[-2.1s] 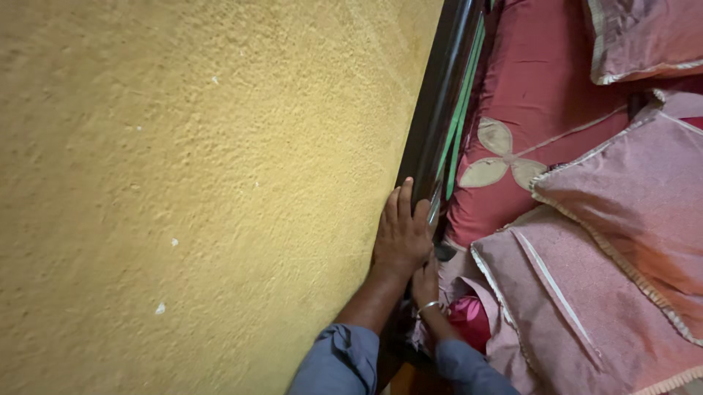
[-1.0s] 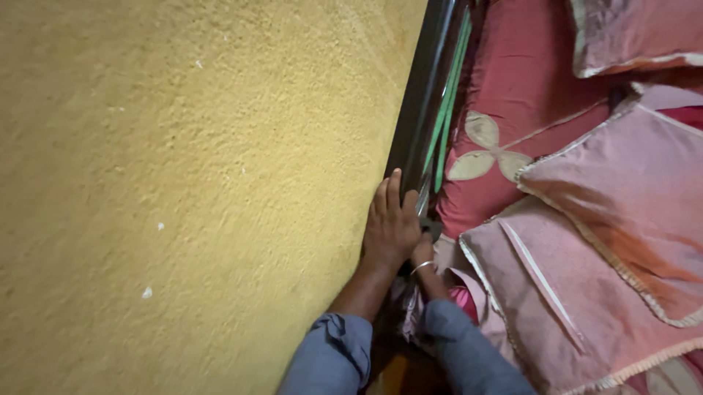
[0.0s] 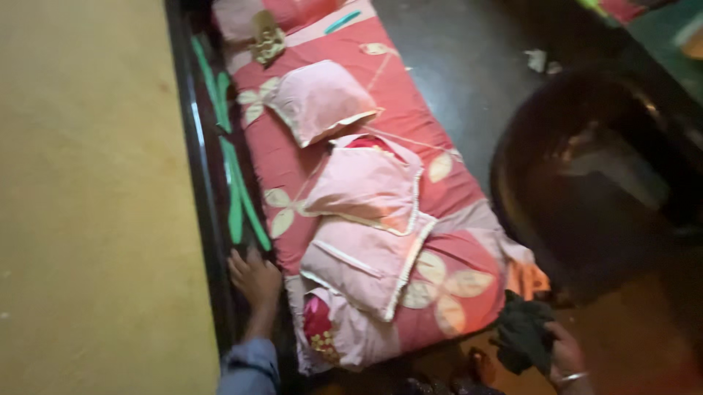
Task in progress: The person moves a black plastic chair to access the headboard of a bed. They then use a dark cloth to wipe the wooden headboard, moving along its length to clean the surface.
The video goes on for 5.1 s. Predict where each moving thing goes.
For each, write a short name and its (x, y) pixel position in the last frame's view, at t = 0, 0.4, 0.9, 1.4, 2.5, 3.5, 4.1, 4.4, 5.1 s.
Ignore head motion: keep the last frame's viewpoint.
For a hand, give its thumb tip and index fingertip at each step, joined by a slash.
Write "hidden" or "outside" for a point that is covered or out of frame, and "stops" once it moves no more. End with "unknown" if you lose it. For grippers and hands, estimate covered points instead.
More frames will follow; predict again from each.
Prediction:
black plastic chair: (588, 189) (588, 189) (588, 189) (628, 193) (629, 199) (670, 255) (657, 349) (649, 391) outside
dark cloth: (523, 332) (639, 351) outside outside outside outside outside outside outside
left hand: (267, 262)/(250, 250) (456, 332)/(449, 319) (560, 334)/(556, 321) (564, 289)/(534, 268) (554, 285)/(525, 269) (570, 338)/(538, 309) outside outside outside
right hand: (540, 316)/(523, 307) (687, 337)/(653, 315) outside outside outside outside outside outside outside

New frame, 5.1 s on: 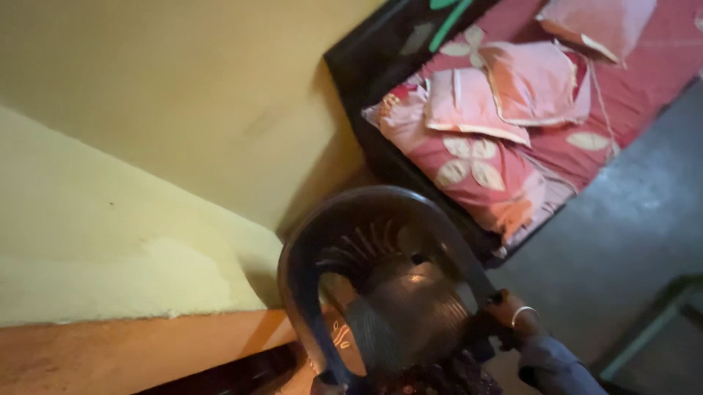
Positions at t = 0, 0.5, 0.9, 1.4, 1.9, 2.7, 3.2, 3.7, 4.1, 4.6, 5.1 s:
black plastic chair: (387, 287) (342, 262) (326, 241) (380, 217) stops
dark cloth: (483, 327) (445, 283) (434, 276) (433, 266) (444, 310) outside outside outside outside outside outside
left hand: (351, 370)/(336, 352) (311, 352)/(299, 343) (285, 338)/(277, 333) (198, 364)/(196, 357) (409, 333)/(390, 301) outside outside outside outside outside outside
right hand: (472, 297)/(486, 284) (434, 267)/(444, 253) (421, 252)/(431, 239) (427, 236)/(428, 232) (448, 308)/(443, 288) outside outside outside outside outside outside

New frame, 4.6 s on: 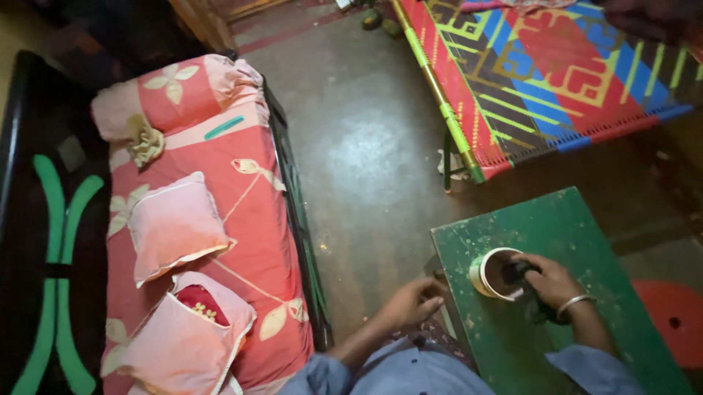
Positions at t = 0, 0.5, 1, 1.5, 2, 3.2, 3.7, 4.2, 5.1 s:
dark cloth: (529, 291) (524, 296) (513, 298) (513, 290) (503, 295) (502, 291) (504, 288) (366, 281) (189, 319)
left hand: (440, 302)/(441, 292) (509, 271)/(511, 260) (503, 269)/(507, 259) (501, 277)/(506, 259) (497, 286)/(502, 263) (492, 278)/(492, 255) (431, 287)/(432, 264) (310, 302)/(311, 293) (173, 334)/(174, 335)
right hand: (529, 274)/(515, 259) (526, 264)/(522, 261) (509, 268)/(506, 260) (503, 272)/(510, 262) (504, 274)/(506, 263) (498, 263)/(501, 256) (484, 275)/(495, 267) (360, 278)/(356, 257) (192, 320)/(174, 315)

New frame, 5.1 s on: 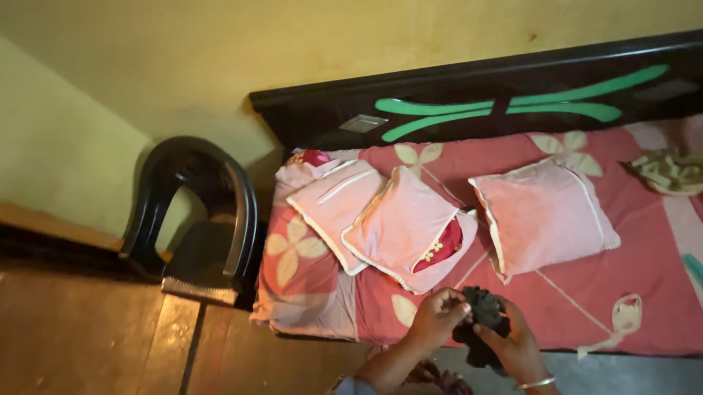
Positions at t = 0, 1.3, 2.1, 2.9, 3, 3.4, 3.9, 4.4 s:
dark cloth: (482, 324) (424, 162) (426, 84) (429, 89) (392, 80) (429, 88) (400, 92) (461, 99)
left hand: (467, 308)/(466, 304) (387, 159)/(384, 151) (368, 104)/(349, 89) (354, 91)/(354, 97) stops
right hand: (480, 327)/(490, 300) (432, 145)/(434, 141) (400, 80)/(402, 69) (427, 82)/(430, 79) (390, 88)/(392, 78) (439, 77)/(439, 66) (398, 92)/(398, 83) (467, 91)/(468, 86)

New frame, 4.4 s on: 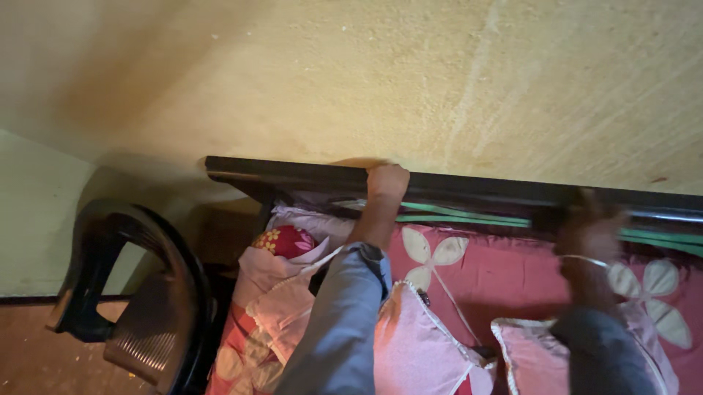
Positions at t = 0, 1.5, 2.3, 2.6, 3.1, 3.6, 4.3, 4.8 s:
dark cloth: (555, 219) (452, 202) (424, 212) (434, 216) (473, 217) (478, 225) (433, 201) (412, 199)
left hand: (397, 176)/(396, 178) (402, 177)/(397, 175) (406, 178)/(407, 182) (410, 175)/(412, 178) (417, 173)/(418, 176) (413, 180)/(413, 181) (393, 232)/(383, 205) (404, 195)/(407, 190)
right hand: (567, 212)/(568, 203) (446, 206)/(455, 184) (427, 209)/(457, 203) (449, 212)/(458, 204) (500, 212)/(496, 199) (523, 218)/(519, 210) (447, 199)/(451, 196) (420, 210)/(421, 199)

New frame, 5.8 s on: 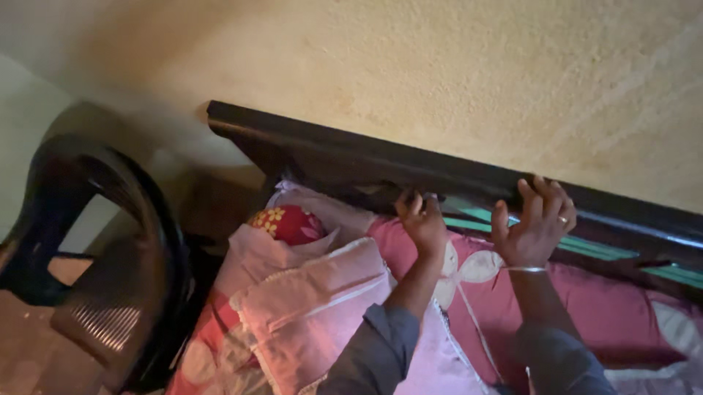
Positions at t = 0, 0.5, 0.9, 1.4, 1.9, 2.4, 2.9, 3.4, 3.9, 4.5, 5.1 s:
dark cloth: (406, 200) (400, 202) (378, 197) (360, 191) (365, 214) (366, 205) (351, 193) (351, 191) (340, 195) (338, 194) (370, 196)
left hand: (431, 199)/(425, 194) (418, 199)/(407, 195) (366, 188)/(356, 187) (377, 189)/(371, 188) (359, 194)/(351, 198) (361, 192)/(356, 189) (355, 188)/(348, 182) (368, 190)/(367, 181) (366, 191)/(364, 181) (363, 188)/(359, 183) (398, 191)/(396, 187)
right hand: (501, 202)/(524, 183) (501, 205)/(525, 186) (502, 202)/(524, 183) (504, 202)/(527, 183) (510, 201)/(532, 186) (513, 199)/(537, 185) (513, 199)/(540, 180) stops

